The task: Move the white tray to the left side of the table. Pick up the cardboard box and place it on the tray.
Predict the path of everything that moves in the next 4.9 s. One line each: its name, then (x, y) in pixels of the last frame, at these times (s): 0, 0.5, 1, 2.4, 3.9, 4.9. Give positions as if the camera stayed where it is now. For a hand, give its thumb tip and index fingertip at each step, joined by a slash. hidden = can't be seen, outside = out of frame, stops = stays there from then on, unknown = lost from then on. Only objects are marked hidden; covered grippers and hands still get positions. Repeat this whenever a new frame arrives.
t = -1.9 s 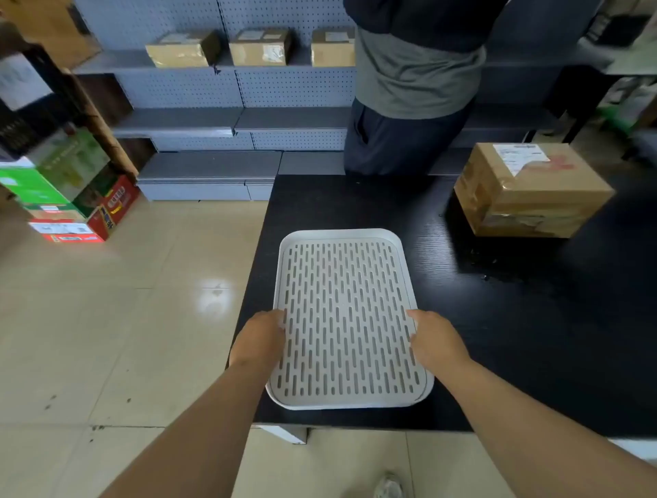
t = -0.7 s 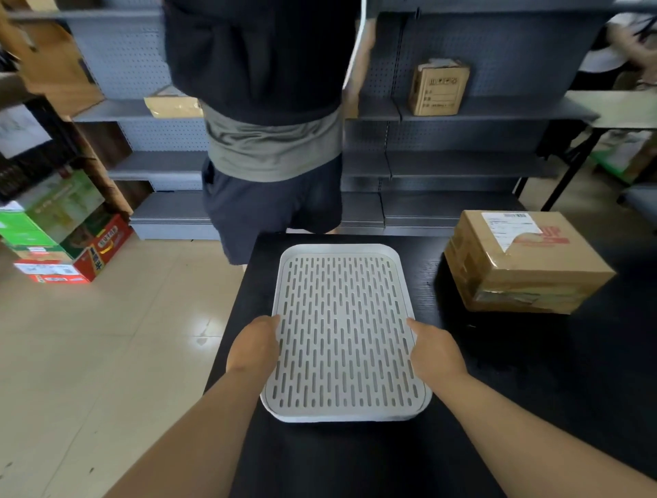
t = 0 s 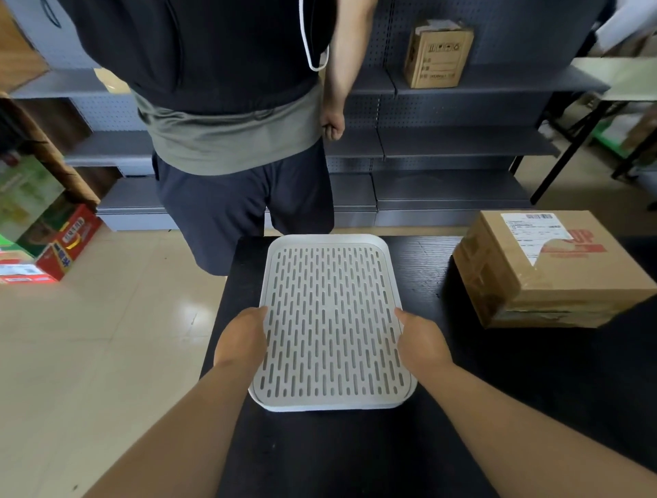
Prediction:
cardboard box with red print and white label: (551, 267) (551, 267) (551, 267) (551, 267) (570, 256) (628, 356)
left hand: (263, 307)/(275, 321) (261, 300)/(271, 316) (293, 303)/(285, 290) (584, 398)/(542, 362) (536, 243)/(511, 247) (582, 349)/(512, 310)
right hand: (398, 315)/(390, 322) (387, 320)/(385, 318) (408, 318)/(410, 304) outside outside/(644, 262) outside

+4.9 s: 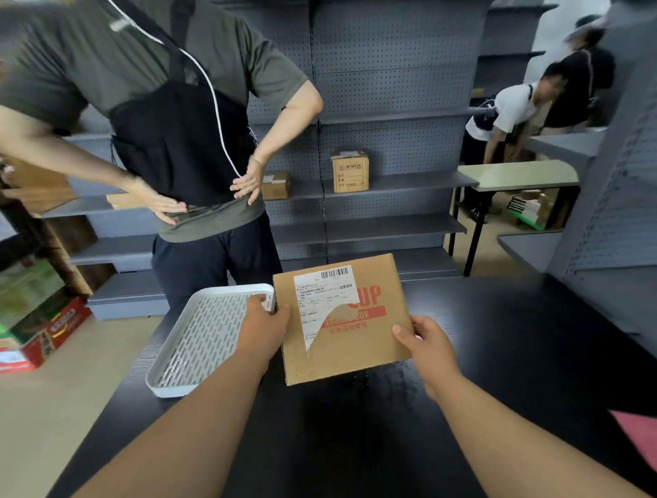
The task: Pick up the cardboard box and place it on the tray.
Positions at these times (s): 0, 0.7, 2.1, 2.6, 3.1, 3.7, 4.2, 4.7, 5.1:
cardboard box with red print and white label: (343, 318) (330, 318) (271, 291) (231, 299) (226, 312) stops
left hand: (282, 301)/(264, 291) (248, 306)/(245, 309) (218, 284)/(222, 286) (179, 285)/(183, 290) (179, 292)/(184, 294) (186, 289)/(191, 293) (182, 289)/(187, 291) (183, 286)/(186, 289) (184, 287)/(186, 281)
right hand: (396, 326)/(399, 319) (378, 316)/(402, 297) (300, 279)/(298, 273) (245, 285)/(255, 276) (238, 293)/(250, 288) (242, 289)/(250, 286) (241, 283)/(248, 279) (240, 283)/(248, 278) (235, 288)/(243, 282)

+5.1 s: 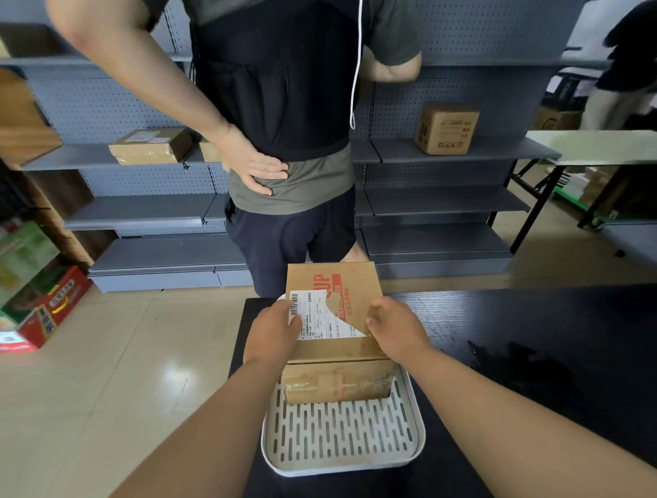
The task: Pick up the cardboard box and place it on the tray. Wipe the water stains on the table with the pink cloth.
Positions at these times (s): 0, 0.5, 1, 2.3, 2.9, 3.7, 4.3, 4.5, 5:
left hand: (294, 310)/(288, 296) (294, 306)/(293, 303) (399, 341)/(389, 321) outside outside outside outside outside outside
right hand: (371, 314)/(372, 301) (399, 315)/(399, 300) (525, 372)/(513, 353) outside outside outside outside outside outside

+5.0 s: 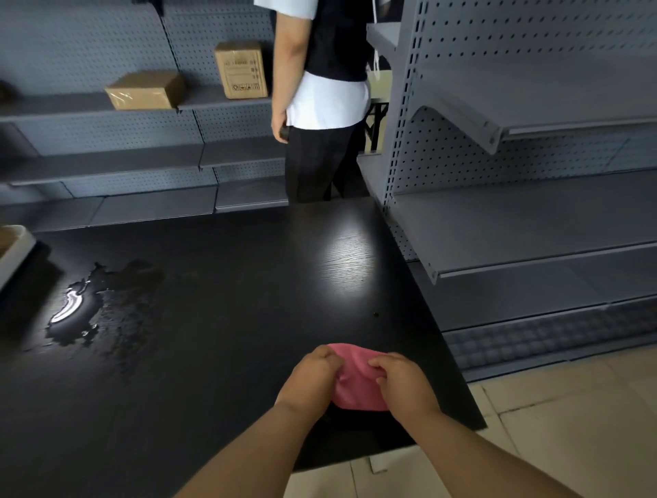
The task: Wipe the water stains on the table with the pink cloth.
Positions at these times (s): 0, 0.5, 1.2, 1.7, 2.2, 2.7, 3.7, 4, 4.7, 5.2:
pink cloth: (357, 377) (298, 330) (45, 363) (16, 354) (48, 332) (60, 323) (87, 296) (97, 274) (95, 278) (95, 349)
left hand: (336, 366)/(342, 361) (265, 330)/(277, 315) (7, 367)/(33, 344) outside/(9, 332) (14, 335)/(40, 316) (27, 328)/(52, 316) (75, 307)/(94, 284) (85, 283)/(101, 262) (83, 290)/(97, 267) (83, 362)/(98, 329)
right hand: (379, 373)/(367, 354) (327, 323)/(315, 310) (88, 350)/(84, 335) (60, 341)/(56, 325) (81, 318)/(76, 306) (86, 312)/(91, 309) (85, 309)/(100, 285) (100, 286)/(112, 264) (96, 292)/(110, 267) (97, 366)/(113, 330)

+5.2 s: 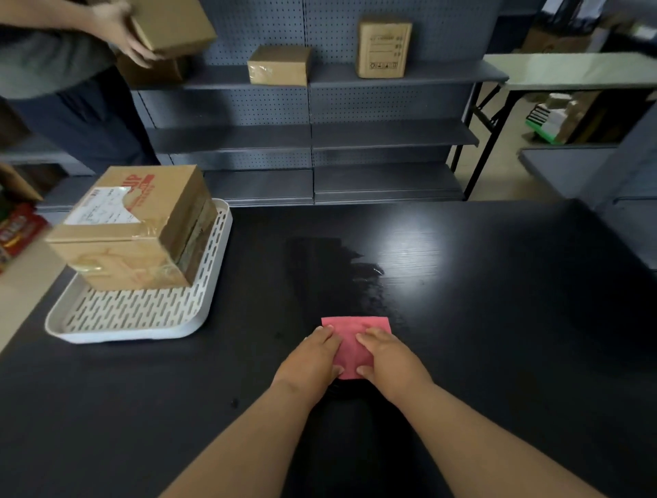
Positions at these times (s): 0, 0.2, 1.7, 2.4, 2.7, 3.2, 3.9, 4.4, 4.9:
pink cloth: (353, 345) (369, 368) (365, 256) (338, 400) (314, 385) (285, 269) (289, 246) (252, 374) (311, 466)
left hand: (344, 358)/(343, 321) (357, 384)/(355, 343) (355, 268)/(355, 243) (323, 419)/(325, 370) (298, 402)/(300, 356) (270, 280)/(278, 253) (274, 257)/(281, 232) (238, 393)/(244, 347) (293, 489)/(302, 428)
right hand: (358, 364)/(355, 324) (373, 388)/(371, 345) (368, 267)/(368, 244) (341, 423)/(339, 374) (315, 405)/(314, 359) (285, 282)/(281, 259) (286, 258)/(294, 236) (254, 393)/(259, 351) (313, 496)/(315, 433)

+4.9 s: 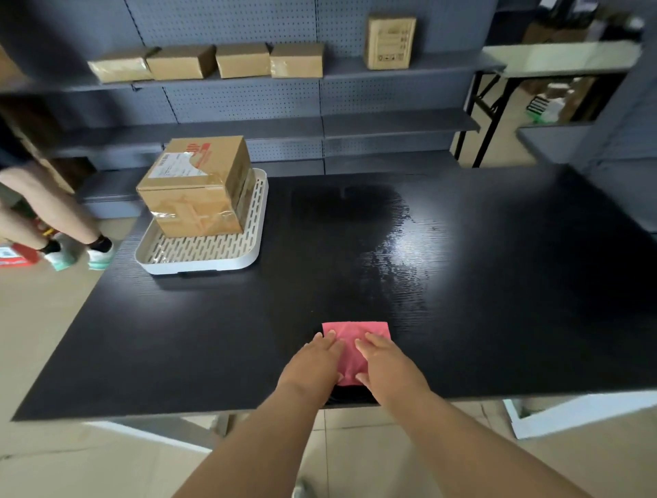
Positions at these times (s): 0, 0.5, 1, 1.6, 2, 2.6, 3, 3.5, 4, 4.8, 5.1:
pink cloth: (353, 351) (398, 326) (405, 256) (401, 193) (403, 191) (439, 256) (470, 337) (452, 285) (422, 206) (425, 227) (424, 289)
left hand: (341, 365)/(344, 328) (384, 337)/(388, 306) (393, 264)/(397, 244) (395, 199)/(394, 182) (397, 198)/(396, 181) (431, 268)/(427, 245) (461, 354)/(454, 318) (444, 295)/(440, 268) (415, 213)/(412, 195) (418, 237)/(415, 217) (417, 303)/(412, 275)
right hand: (357, 367)/(355, 330) (401, 347)/(400, 310) (406, 268)/(406, 244) (402, 202)/(402, 187) (405, 199)/(403, 186) (445, 268)/(440, 248) (477, 355)/(467, 320) (455, 298)/(450, 269) (426, 213)/(422, 199) (429, 238)/(424, 218) (429, 303)/(423, 275)

